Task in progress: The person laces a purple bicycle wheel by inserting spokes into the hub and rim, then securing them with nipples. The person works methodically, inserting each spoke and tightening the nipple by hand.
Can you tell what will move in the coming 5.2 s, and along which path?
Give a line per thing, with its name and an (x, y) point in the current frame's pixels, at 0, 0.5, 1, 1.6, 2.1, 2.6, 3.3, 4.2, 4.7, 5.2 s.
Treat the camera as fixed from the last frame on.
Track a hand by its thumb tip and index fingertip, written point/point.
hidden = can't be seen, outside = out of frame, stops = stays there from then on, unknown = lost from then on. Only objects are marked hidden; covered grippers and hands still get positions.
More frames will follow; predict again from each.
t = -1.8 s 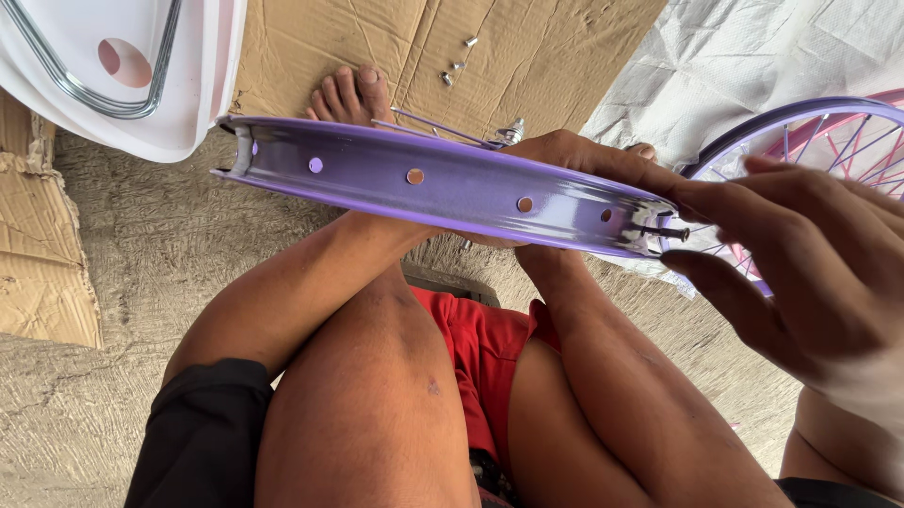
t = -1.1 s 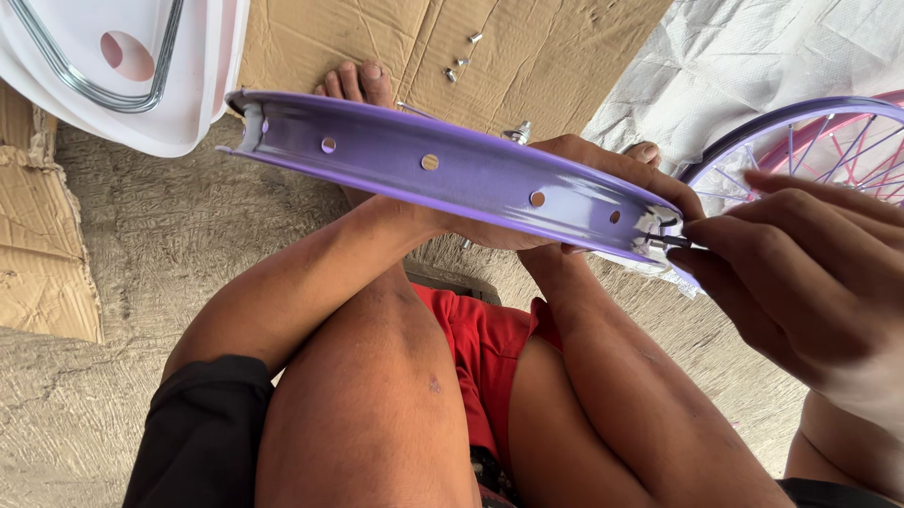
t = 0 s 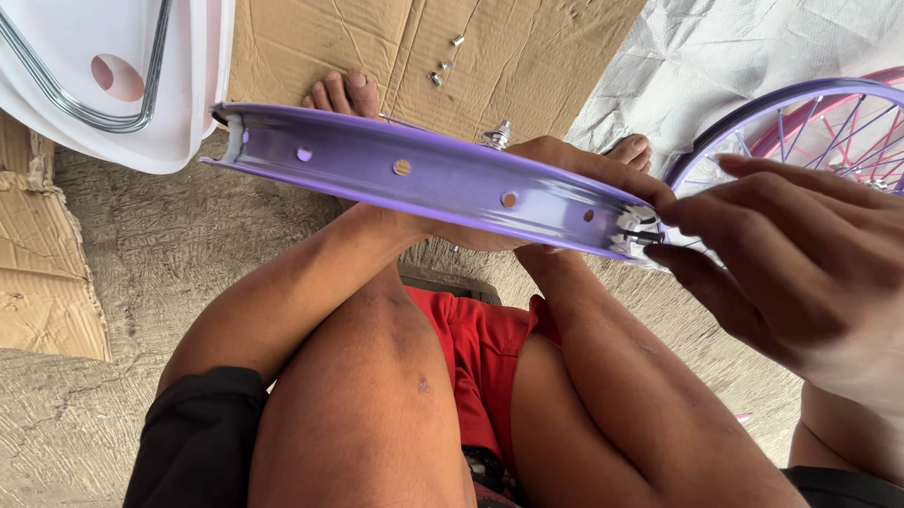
purple bicycle wheel, partly laced: (438, 179) (430, 176) (430, 180) (425, 166) (423, 165) (421, 161) (430, 157) (466, 77) (508, 94) (506, 114)
left hand: (537, 229)/(549, 207) (529, 233)/(543, 213) (533, 234)/(548, 215) (539, 232)/(553, 216) (535, 231)/(551, 216) (535, 231)/(543, 218) (570, 237)/(580, 220) (597, 92)/(608, 80) (576, 16)/(582, 38) (582, 7)/(583, 37)
right hand: (648, 243)/(678, 210) (639, 244)/(670, 211) (636, 245)/(659, 210) (640, 250)/(661, 206) (651, 244)/(654, 209) (648, 247)/(661, 212) (648, 255)/(670, 217) (645, 29)/outside outside/(673, 19) outside/(683, 47)

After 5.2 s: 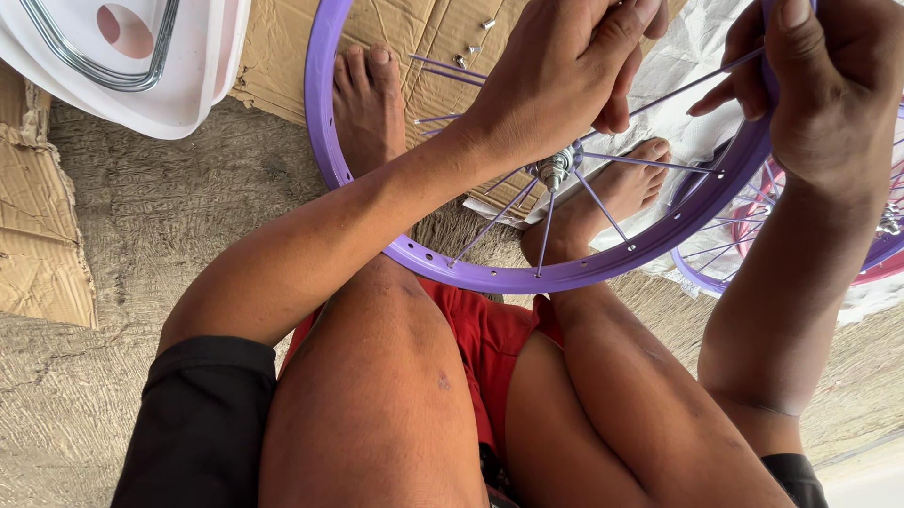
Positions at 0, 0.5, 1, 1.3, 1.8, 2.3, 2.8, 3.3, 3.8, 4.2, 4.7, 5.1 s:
purple bicycle wheel, partly laced: (548, 106) (542, 102) (537, 99) (527, 112) (563, 181) (538, 198) (514, 199) (512, 198) (520, 192) (522, 191) (521, 192) (508, 171)
left hand: outside/(641, 31) outside/(640, 29) (643, 16)/(620, 76) (707, 89)/(678, 132) (728, 210)/(675, 193) (441, 33)/(418, 9) (399, 41)/(376, 22) (400, 54)/(381, 33) (394, 56)/(372, 35) (396, 63)/(374, 34) (387, 64)/(370, 40) (629, 210)/(640, 177)
right hand: outside/(741, 51) (789, 2)/(737, 26) (704, 93)/(729, 21) (679, 162)/(720, 84) unknown

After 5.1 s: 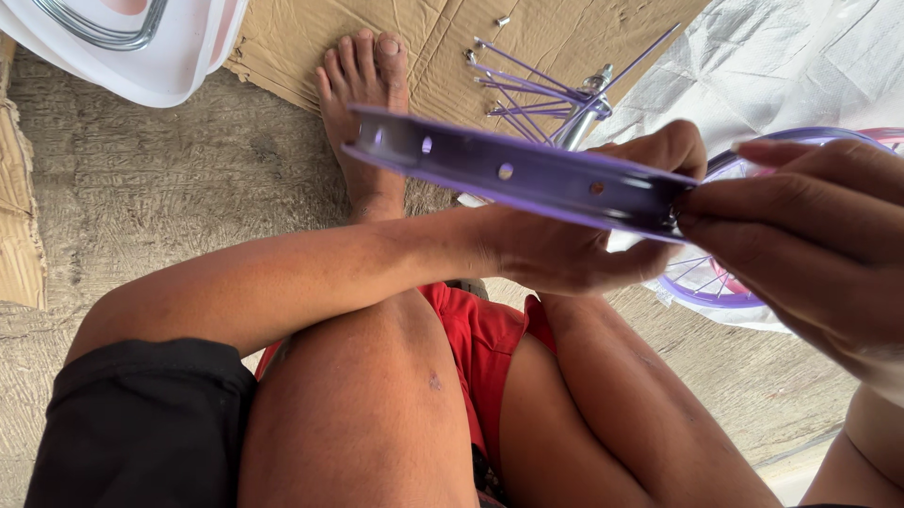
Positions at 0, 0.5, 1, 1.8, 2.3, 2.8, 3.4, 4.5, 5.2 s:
purple bicycle wheel, partly laced: (523, 172) (586, 119) (593, 115) stops
left hand: (635, 218)/(650, 187) (665, 190)/(689, 118) (682, 178)/(715, 131) (708, 166)/(729, 110) (709, 161)/(720, 111) (711, 156)/(722, 113) (717, 158)/(733, 102) (725, 160)/(733, 112) (726, 170)/(732, 109)
right hand: (698, 250)/(683, 221) (769, 161)/(784, 157) (780, 161)/(788, 149) (793, 169)/(796, 148) (803, 166)/(798, 144) (813, 162)/(801, 139) (820, 155)/(805, 130) (822, 150)/(807, 125) (824, 145)/(807, 122)

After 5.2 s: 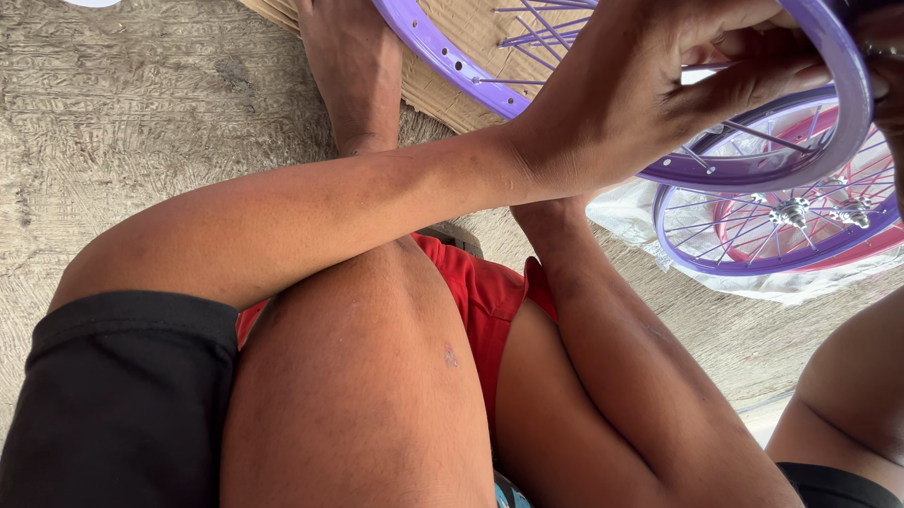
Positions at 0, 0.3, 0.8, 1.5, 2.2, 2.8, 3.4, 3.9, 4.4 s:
purple bicycle wheel, partly laced: (619, 34) (619, 35) (622, 35) (625, 34) (628, 39) (632, 35) stops
silver spoke nipple: hidden hidden hidden hidden hidden (824, 79) (838, 58) hidden hidden
left hand: (797, 88)/(818, 3) (802, 95)/(823, 25) (808, 97)/(840, 43) (810, 95)/(855, 30) (809, 97)/(849, 53) (820, 103)/(860, 47) (813, 97)/(846, 18) (812, 90)/(849, 27) (813, 88)/(841, 31)
right hand: (872, 81)/(851, 56) (872, 83)/(850, 58) (878, 78)/(855, 53) (886, 70)/(860, 46) stops

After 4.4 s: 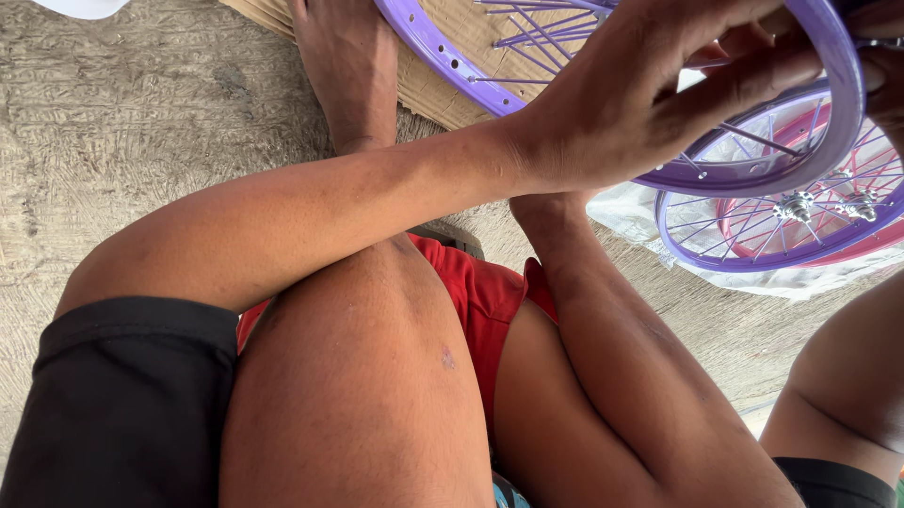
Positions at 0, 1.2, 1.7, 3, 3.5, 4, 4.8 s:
purple bicycle wheel, partly laced: (617, 31) (628, 33) (631, 35) (627, 29) (633, 38) (624, 52) (612, 32)
left hand: (789, 84)/(815, 27) (800, 77)/(815, 31) (789, 81)/(812, 45) (789, 61)/(813, 40) (779, 41)/(774, 50) (727, 90)/(787, 64) (780, 30)/(751, 48)
right hand: (866, 56)/(829, 38) (871, 69)/(825, 54) (868, 71)/(820, 55) (855, 55)/(794, 44) (848, 65)/(786, 52) (862, 85)/(790, 70) (858, 79)/(780, 68)

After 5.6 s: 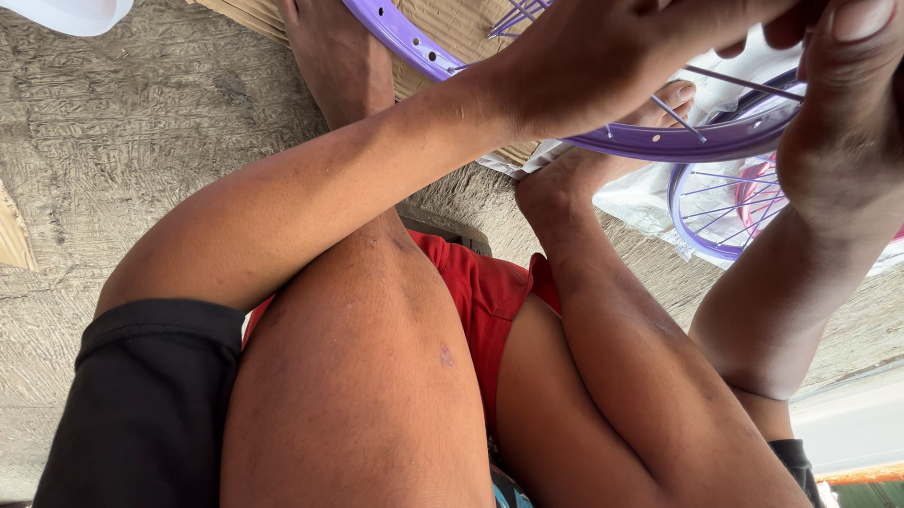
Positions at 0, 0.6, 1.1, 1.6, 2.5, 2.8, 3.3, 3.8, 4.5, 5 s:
purple bicycle wheel, partly laced: (596, 17) (594, 19) (595, 21) (616, 30) (579, 101) (579, 98) (576, 97) (575, 90) (554, 91) (565, 85)
silver spoke nipple: hidden hidden hidden hidden (777, 78) (797, 67) (811, 60) (778, 56) hidden hidden
left hand: (777, 3)/(760, 23) (770, 8)/(745, 29) (762, 14)/(738, 38) (500, 7)/(495, 12) (566, 97)/(597, 99) (566, 74)/(596, 72) (559, 37)/(560, 32) (569, 52)/(568, 42) (596, 42)/(589, 50) (628, 26)/(623, 30)
right hand: (834, 67)/(779, 36) (824, 73)/(784, 25) (812, 83)/(785, 23) (852, 71)/(795, 28) (850, 94)/(765, 61) (867, 100)/(775, 117) (859, 94)/(774, 103) (850, 70)/(773, 88) (809, 47)/(742, 88) (855, 60)/(771, 97)

